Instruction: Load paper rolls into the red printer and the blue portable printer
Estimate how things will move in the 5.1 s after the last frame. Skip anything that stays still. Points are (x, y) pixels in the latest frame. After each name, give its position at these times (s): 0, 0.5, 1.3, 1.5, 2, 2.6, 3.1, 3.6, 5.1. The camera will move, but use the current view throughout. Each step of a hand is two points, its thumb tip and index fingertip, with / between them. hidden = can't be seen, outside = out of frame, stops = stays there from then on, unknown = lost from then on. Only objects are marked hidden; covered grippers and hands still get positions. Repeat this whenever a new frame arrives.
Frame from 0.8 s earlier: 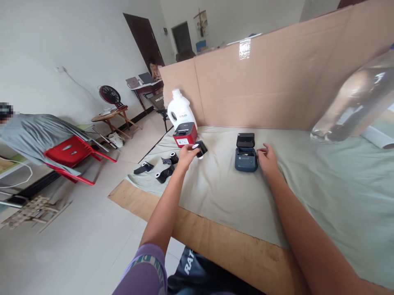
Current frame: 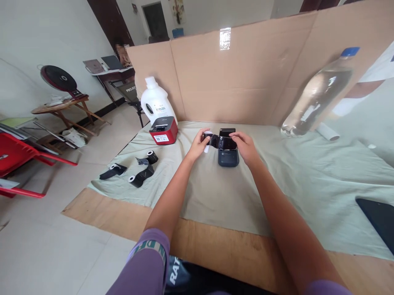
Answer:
black paper roll: (213, 140) (208, 149) (228, 145) (227, 147) (227, 145) (227, 146) (225, 148) hidden hidden
left hand: (211, 137)/(210, 131) (207, 154)/(209, 141) (222, 147)/(227, 138) (222, 146)/(228, 139) (220, 147)/(225, 138) (217, 149)/(224, 142) (218, 149)/(224, 145) (225, 163)/(236, 156) (222, 162)/(224, 148)
right hand: (233, 137)/(229, 137) (238, 135)/(235, 134) (231, 146)/(228, 142) (231, 146)/(227, 144) (231, 144)/(225, 141) (230, 144)/(224, 140) (229, 145)/(225, 144) (234, 136)/(230, 131) (231, 148)/(232, 140)

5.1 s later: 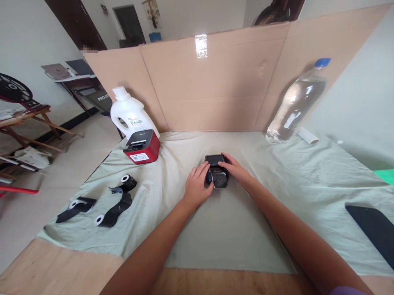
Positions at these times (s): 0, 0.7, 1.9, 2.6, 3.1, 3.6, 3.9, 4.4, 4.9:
blue portable printer: (216, 170) (212, 171) (293, 159) (295, 156) stops
red printer: (142, 147) (142, 147) (142, 147) (143, 146) (157, 138) (216, 161) (214, 164) stops
left hand: (211, 180)/(212, 164) (213, 184)/(212, 167) (288, 172)/(292, 159) unknown
right hand: (219, 162)/(219, 152) (220, 163)/(218, 154) (316, 147)/(310, 145) (146, 156)/(151, 138) (149, 147)/(167, 124) (216, 177)/(229, 147) (212, 179)/(228, 150) (209, 180)/(227, 152) (210, 179)/(222, 158)

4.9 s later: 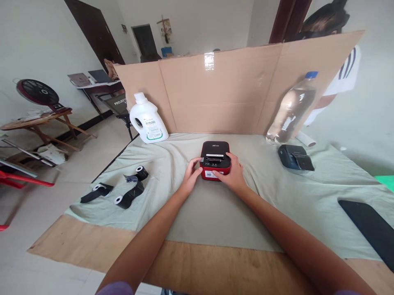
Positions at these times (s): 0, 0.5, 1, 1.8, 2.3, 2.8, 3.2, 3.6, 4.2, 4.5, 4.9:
red printer: (215, 160) (216, 159) (215, 158) (209, 161) (203, 155) (199, 159) (198, 159) (206, 157) (213, 158) stops
black paper roll: (141, 173) (141, 173) (141, 173) (141, 173) (141, 173) (141, 173) (139, 170) (144, 158) (192, 155) (213, 154) (214, 159)
black paper roll: hidden hidden (215, 151) (214, 152) (154, 148) (146, 159) (151, 157) stops
left hand: (202, 167)/(202, 160) (202, 166)/(203, 161) (209, 176)/(210, 164) (209, 176)/(210, 164) (212, 178)/(212, 164) (210, 177)/(211, 164) (209, 178)/(211, 164) (210, 177)/(211, 164) (209, 177)/(212, 171) (209, 178)/(214, 167) (210, 179)/(216, 172)
right hand: (214, 172)/(225, 154) (215, 171)/(226, 153) (219, 170)/(226, 152) (216, 156)/(216, 154) (156, 150)/(157, 143) (149, 159)/(143, 151) (143, 172)/(135, 168) (147, 158)/(146, 148) unknown

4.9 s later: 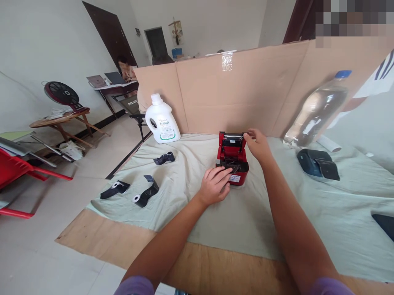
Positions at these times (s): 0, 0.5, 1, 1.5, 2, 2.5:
black paper roll: (165, 158) (165, 158) (165, 158) (165, 158) (171, 156) (130, 170)
left hand: (228, 183)/(233, 176) (224, 185)/(230, 182) (221, 175)/(222, 163) (221, 172)/(223, 162) (171, 158)/(171, 152) (134, 171)/(132, 165)
right hand: (246, 134)/(246, 133) (246, 154)/(246, 147) (245, 156)/(243, 147) (245, 158)/(243, 149) stops

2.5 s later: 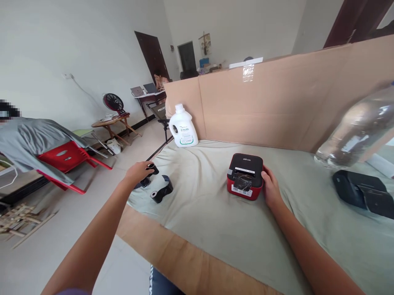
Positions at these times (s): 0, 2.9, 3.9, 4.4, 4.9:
blue portable printer: (360, 191) (360, 191) (360, 191) (360, 191) (293, 181)
red printer: (246, 175) (184, 153) stops
black paper roll: (151, 170) (151, 186) stops

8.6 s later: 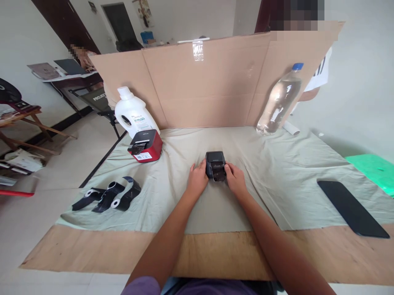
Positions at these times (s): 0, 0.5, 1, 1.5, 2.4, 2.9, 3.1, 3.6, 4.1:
black paper roll: hidden hidden hidden (216, 167) (214, 159) (206, 155) (196, 160) (179, 163) (137, 166)
left hand: (202, 173)/(207, 159) (203, 173)/(207, 158) (203, 170)/(206, 158) (209, 166)/(206, 158) (209, 165)/(207, 157) (195, 156)/(195, 148) (196, 164)/(195, 154) (174, 163)/(181, 161) (184, 170)/(184, 168)
right hand: (226, 165)/(222, 162) (226, 165)/(223, 163) (227, 164)/(222, 161) (225, 158)/(224, 150) (218, 161)/(216, 156) (211, 151)/(209, 151) (200, 157)/(198, 158) (180, 164)/(180, 164) (138, 169)/(140, 166)

